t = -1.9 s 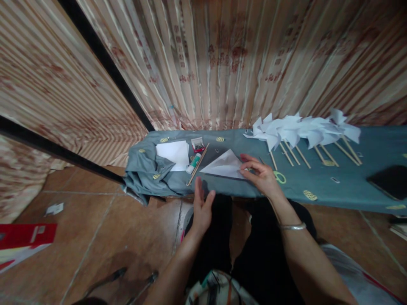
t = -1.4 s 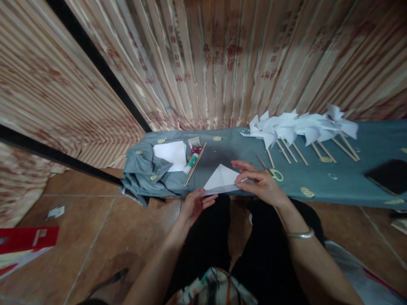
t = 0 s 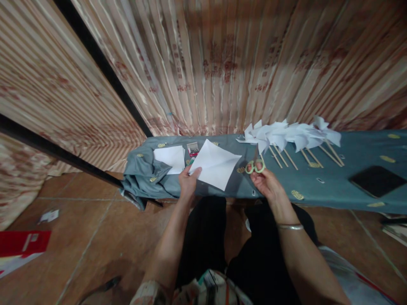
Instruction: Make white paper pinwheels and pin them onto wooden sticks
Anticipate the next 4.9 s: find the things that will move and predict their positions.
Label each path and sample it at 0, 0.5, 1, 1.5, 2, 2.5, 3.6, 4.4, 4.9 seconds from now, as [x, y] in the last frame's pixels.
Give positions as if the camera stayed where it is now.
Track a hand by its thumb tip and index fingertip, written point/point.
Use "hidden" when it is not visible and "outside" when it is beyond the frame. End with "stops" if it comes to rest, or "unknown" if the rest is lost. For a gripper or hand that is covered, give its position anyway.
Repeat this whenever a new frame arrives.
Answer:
creased white paper square: [216, 164] [213, 165] [219, 171] [217, 167] [217, 155] [220, 155] stops
green-handled scissors: [256, 164] [242, 163] [247, 166] [249, 168] [239, 187] [233, 187] [231, 184] stops
left hand: [203, 168]/[198, 164] [199, 168]/[193, 162] [204, 170]/[197, 164] [208, 163]/[204, 162] [209, 157]/[206, 155] [211, 159]/[208, 157] [211, 161]/[209, 158] stops
right hand: [252, 164]/[254, 166] [243, 161]/[241, 164] [237, 166]/[243, 166] [244, 163]/[242, 166] [237, 188]/[232, 196] [231, 188]/[228, 195] [229, 186]/[227, 193] [228, 188]/[228, 193] [228, 184]/[228, 192]

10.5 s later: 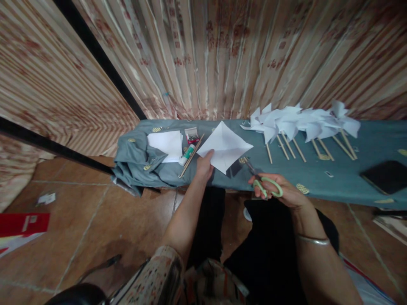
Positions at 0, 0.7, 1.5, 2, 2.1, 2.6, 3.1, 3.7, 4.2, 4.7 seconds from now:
creased white paper square: [225, 147] [236, 165] [228, 148] [215, 144] [214, 144] [217, 146] stops
green-handled scissors: [259, 179] [260, 163] [249, 155] [244, 172] [244, 179] [235, 183] [232, 180] stops
left hand: [215, 149]/[213, 148] [228, 156]/[226, 157] [233, 158]/[227, 154] [219, 153]/[213, 150] [219, 153]/[213, 150] [220, 155]/[216, 152] stops
right hand: [259, 181]/[251, 184] [249, 169]/[254, 162] [238, 156]/[243, 152] [237, 173]/[236, 179] [237, 180]/[237, 188] [226, 184]/[231, 194] [225, 182]/[229, 192] stops

